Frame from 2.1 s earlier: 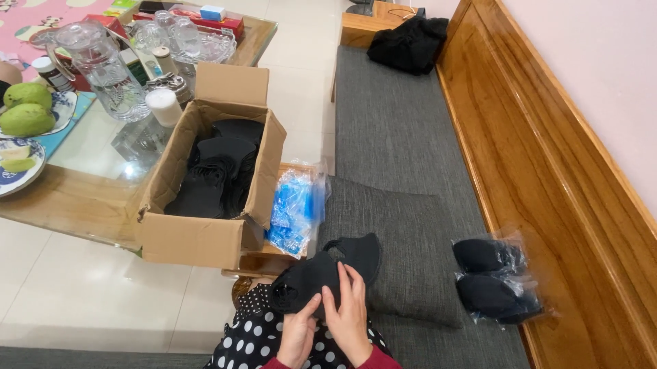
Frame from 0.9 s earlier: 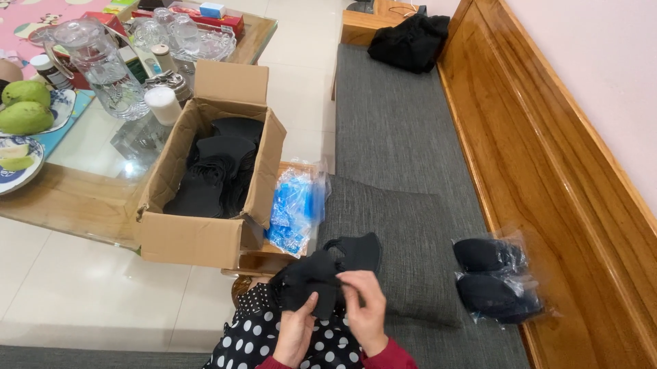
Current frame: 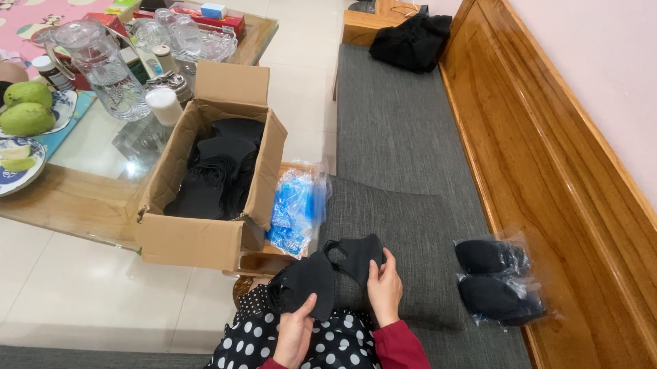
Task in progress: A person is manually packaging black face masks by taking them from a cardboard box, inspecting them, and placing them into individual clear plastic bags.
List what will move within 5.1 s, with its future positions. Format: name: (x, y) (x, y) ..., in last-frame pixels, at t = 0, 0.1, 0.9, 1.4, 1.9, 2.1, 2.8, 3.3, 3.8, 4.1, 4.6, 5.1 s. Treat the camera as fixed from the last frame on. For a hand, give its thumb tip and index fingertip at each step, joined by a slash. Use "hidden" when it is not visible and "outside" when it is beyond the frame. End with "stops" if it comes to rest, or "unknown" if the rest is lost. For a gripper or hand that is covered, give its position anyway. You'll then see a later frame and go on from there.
black face mask: (309, 285) (309, 285) (313, 286) (315, 287) (312, 283) (311, 284) (312, 283) (315, 282) (312, 283) (350, 261) (357, 256) (357, 255)
left hand: (313, 296)/(310, 287) (312, 297)/(310, 287) (319, 297)/(313, 287) (321, 297)/(317, 288) (320, 298)/(314, 281) (319, 299)/(308, 279) (320, 300)/(311, 283) (322, 301)/(312, 284) (319, 301)/(309, 278) (309, 297)/(297, 280) stops
right hand: (374, 263)/(385, 249) (373, 262)/(386, 249) (350, 272)/(353, 250) (351, 272)/(353, 251) (329, 292)/(340, 263) (328, 292)/(338, 267) (330, 291)/(337, 271) (332, 289)/(338, 285) (336, 293)/(336, 286) (363, 271)/(370, 280) (371, 260)/(373, 260) (368, 261)/(384, 247)

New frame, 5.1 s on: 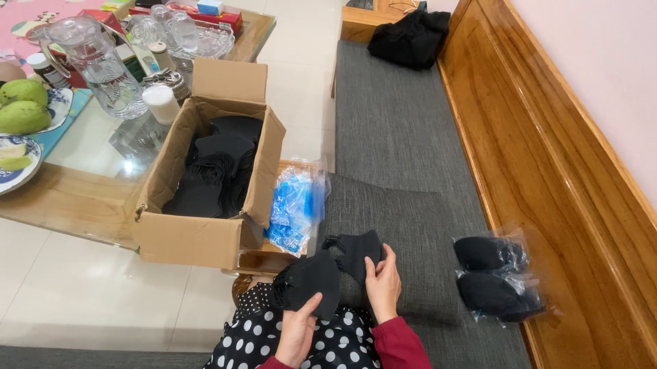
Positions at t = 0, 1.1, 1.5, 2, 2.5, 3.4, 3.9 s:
black face mask: (312, 283) (315, 284) (316, 281) (315, 277) (316, 276) (356, 253) (355, 254)
right hand: (368, 259)/(385, 245) (369, 263)/(370, 252) (333, 286)/(346, 260) (333, 289)/(339, 278) (342, 284)/(343, 282) (370, 259)/(375, 255) (369, 263)/(381, 249)

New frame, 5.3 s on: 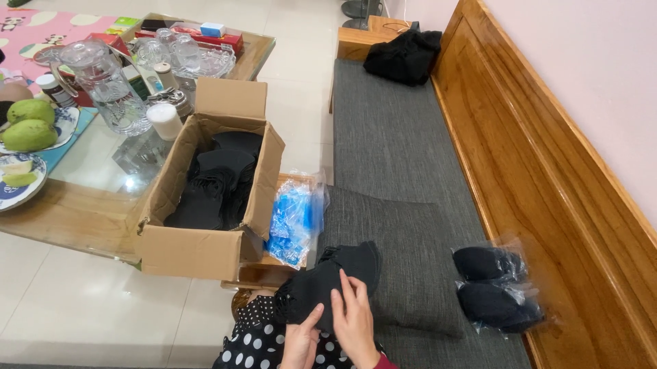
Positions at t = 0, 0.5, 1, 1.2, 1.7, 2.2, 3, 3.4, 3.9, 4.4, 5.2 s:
black face mask: (312, 291) (309, 291) (312, 289) (336, 274) (355, 266) (354, 266) (353, 265) (355, 262) (355, 262) (355, 262) hidden
black face mask: hidden hidden hidden (307, 297) (306, 293) (310, 294) (312, 294) (314, 295) (312, 291) (313, 289) (354, 266)
left hand: (321, 306)/(305, 285) (320, 308)/(307, 288) (318, 307)/(307, 286) (312, 304)/(300, 289) (310, 304)/(298, 291) (313, 305)/(298, 290) (316, 305)/(303, 291) (319, 306)/(303, 287) (320, 306)/(304, 285) (321, 307)/(308, 285) (307, 301)/(291, 287)
right hand: (335, 292)/(342, 270) (326, 301)/(331, 293) (338, 294)/(335, 289) (358, 280)/(357, 275) (369, 272)/(377, 265) (367, 274)/(375, 259) (366, 274)/(372, 261) (352, 280)/(351, 268) (332, 296)/(335, 277) (340, 293)/(338, 289) (371, 270)/(377, 263)

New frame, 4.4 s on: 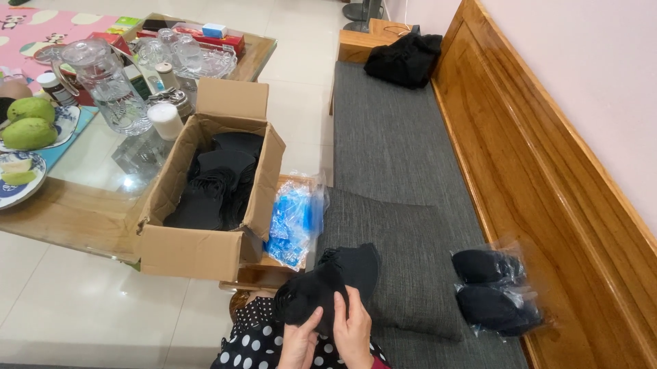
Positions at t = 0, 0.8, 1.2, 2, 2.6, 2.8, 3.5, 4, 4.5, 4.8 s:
black face mask: (312, 291) (353, 268) (352, 267) (351, 266) (351, 266) (351, 266) (355, 265) (355, 265) (355, 265) hidden
black face mask: hidden (302, 293) (306, 294) (310, 295) (310, 295) (310, 295) (312, 294) (311, 293) (312, 291) (349, 268)
left hand: (320, 309)/(307, 286) (306, 303)/(290, 289) (310, 306)/(293, 289) (316, 308)/(298, 291) (315, 307)/(298, 292) (314, 307)/(298, 294) (319, 309)/(305, 289) (319, 310)/(307, 290) (320, 310)/(305, 288) (309, 307)/(293, 293)
right hand: (339, 295)/(337, 291) (370, 272)/(376, 266) (366, 274)/(377, 264) (364, 274)/(368, 259) (365, 274)/(369, 259) (365, 273)/(369, 260) (335, 294)/(341, 274) (328, 301)/(330, 295) (339, 295)/(337, 290) (368, 272)/(369, 268)

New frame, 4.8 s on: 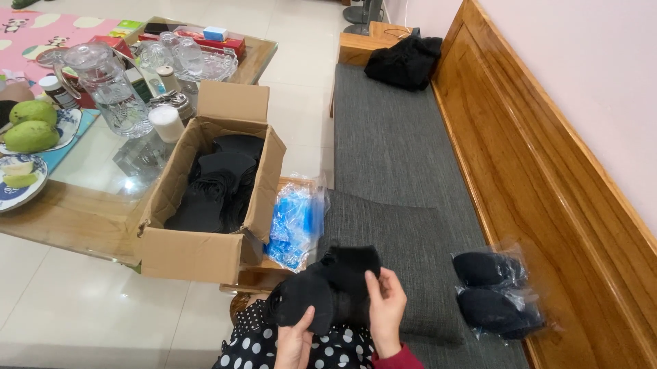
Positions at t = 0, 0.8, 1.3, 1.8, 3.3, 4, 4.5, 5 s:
black face mask: (306, 299) (307, 296) (309, 297) (311, 297) (311, 293) (332, 284) (354, 270) (352, 269)
left hand: (310, 309)/(294, 294) (311, 309)/(294, 293) (312, 310)/(297, 296) (315, 310)/(300, 295) (319, 312)/(309, 293) (311, 309)/(298, 292) stops
right hand: (368, 274)/(369, 270) (368, 277)/(380, 265) (366, 278)/(370, 265) (366, 278)/(370, 264) (324, 305)/(329, 294) (356, 288)/(359, 280) (372, 277)/(377, 267) (369, 278)/(372, 264)

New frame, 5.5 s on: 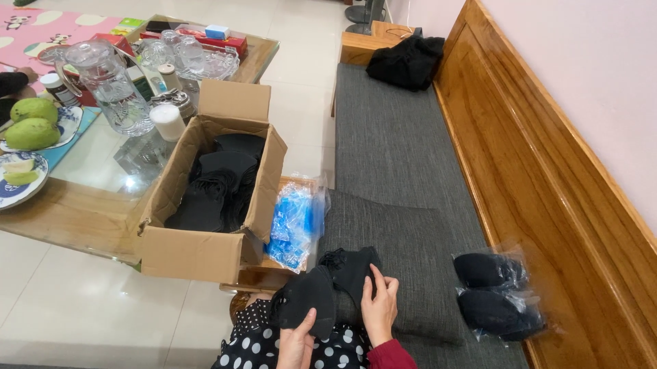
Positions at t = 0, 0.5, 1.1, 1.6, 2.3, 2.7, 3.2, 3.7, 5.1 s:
stack of black face masks: (305, 300) (305, 301) (307, 301) (305, 301) (298, 305) (287, 299) (302, 290) (311, 279) (307, 300)
black face mask: (310, 298) (310, 299) (312, 296) (311, 295) (310, 289) (352, 269) (352, 268) (357, 267) (359, 261)
black face mask: hidden hidden hidden hidden hidden (293, 297) (308, 288) (317, 277) (327, 283)
left hand: (312, 311)/(297, 295) (313, 310)/(295, 296) (318, 312)/(304, 291) (316, 311)/(301, 290) (311, 311)/(302, 288) (298, 308)/(282, 289) (313, 298)/(302, 280) (320, 284)/(310, 269) (322, 300)/(312, 279)
right hand: (368, 280)/(372, 265) (368, 280)/(372, 265) (326, 305)/(335, 279) (326, 308)/(333, 284) (332, 301)/(326, 299) (367, 274)/(367, 273) (365, 275)/(376, 265) (362, 275)/(369, 262) (352, 283)/(351, 282)

